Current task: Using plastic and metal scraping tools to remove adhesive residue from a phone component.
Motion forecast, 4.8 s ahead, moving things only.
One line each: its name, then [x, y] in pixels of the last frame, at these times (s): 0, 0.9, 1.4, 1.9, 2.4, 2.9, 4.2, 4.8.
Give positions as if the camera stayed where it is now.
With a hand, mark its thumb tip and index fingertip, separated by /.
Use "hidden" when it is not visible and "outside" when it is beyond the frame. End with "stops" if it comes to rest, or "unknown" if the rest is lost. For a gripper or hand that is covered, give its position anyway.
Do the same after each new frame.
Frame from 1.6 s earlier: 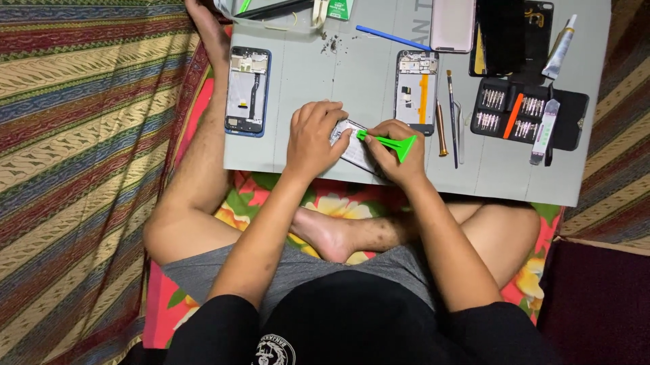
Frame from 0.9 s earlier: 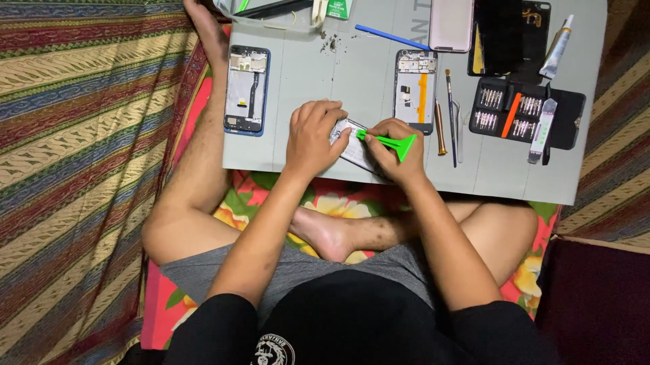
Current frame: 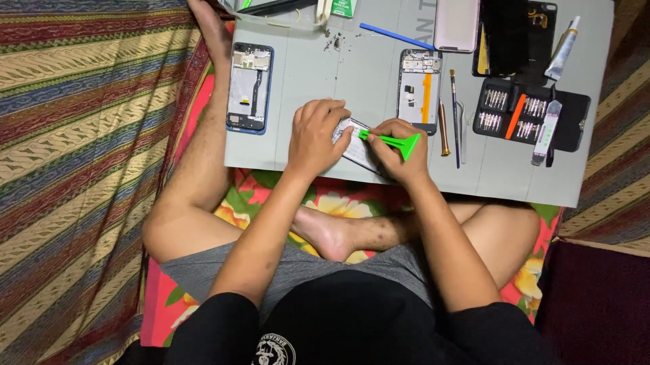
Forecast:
green plastic scraper: [394, 142] [392, 132] [395, 131] [392, 128] [391, 129] [395, 129] [392, 127] [394, 131]

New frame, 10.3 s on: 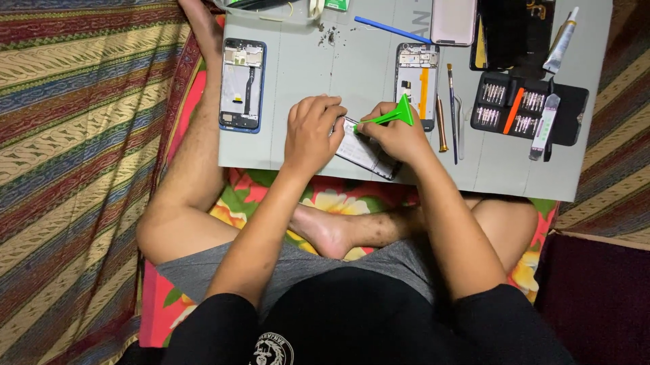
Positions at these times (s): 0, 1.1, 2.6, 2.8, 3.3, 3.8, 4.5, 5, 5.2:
green plastic scraper: [389, 117] [391, 114] [399, 119] [399, 123] [390, 131] stops

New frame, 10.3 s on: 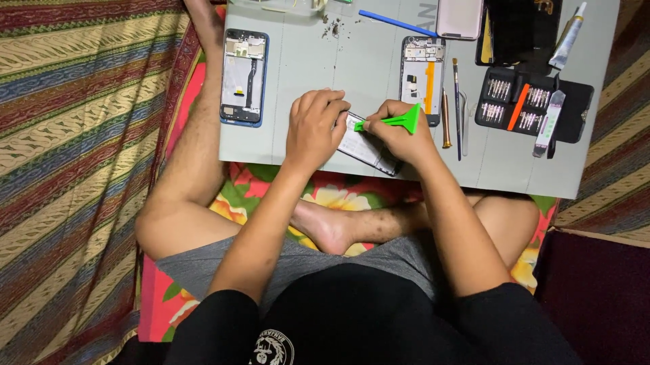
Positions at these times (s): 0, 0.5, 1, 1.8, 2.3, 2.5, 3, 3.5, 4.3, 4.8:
green plastic scraper: [393, 122] [393, 122] [396, 123] [396, 124] [394, 123] [397, 122] [409, 136] [372, 154] [360, 153] [357, 152]
left hand: [345, 111]/[348, 107] [345, 111]/[348, 107] [345, 111]/[348, 107] [346, 110]/[347, 108] [346, 112]/[348, 109] [344, 116]/[348, 109] [345, 162]/[331, 122] stops
right hand: [371, 128]/[374, 127] [370, 126]/[374, 127] [374, 128]/[377, 129] [374, 129]/[375, 128] [372, 129]/[375, 127] [374, 129]/[376, 121] [387, 126]/[389, 116] [356, 140]/[359, 138] [351, 137]/[354, 145] [351, 136]/[353, 146]

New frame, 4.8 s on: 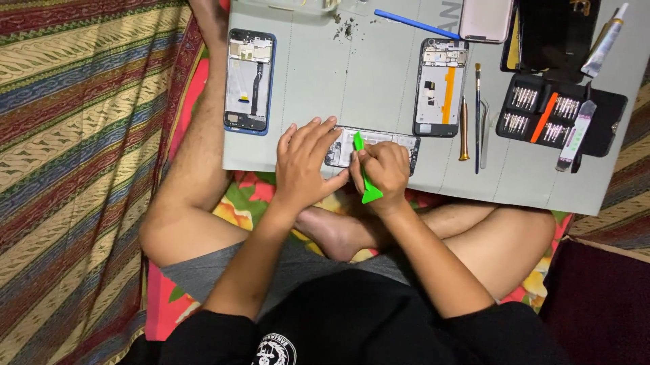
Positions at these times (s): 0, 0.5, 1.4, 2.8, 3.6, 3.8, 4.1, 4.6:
green plastic scraper: [365, 170] [365, 172] [365, 173] [501, 146] stops
phone frame with silver plate: [372, 151] [371, 152] [371, 151] [364, 112] [380, 69] [378, 67] [353, 102] [368, 135]
left hand: [350, 168]/[340, 130] [350, 168]/[340, 130] [349, 168]/[340, 130] [340, 111]/[310, 78] [288, 95]/[302, 62] [290, 92]/[302, 60] [299, 87]/[303, 58] [328, 138]/[319, 102]
right hand: [359, 148]/[360, 157] [359, 148]/[360, 158] [358, 149]/[361, 159] [393, 127]/[397, 119] [406, 70]/[409, 70] [412, 69]/[415, 73] [385, 124]/[377, 116] [392, 152]/[385, 145]

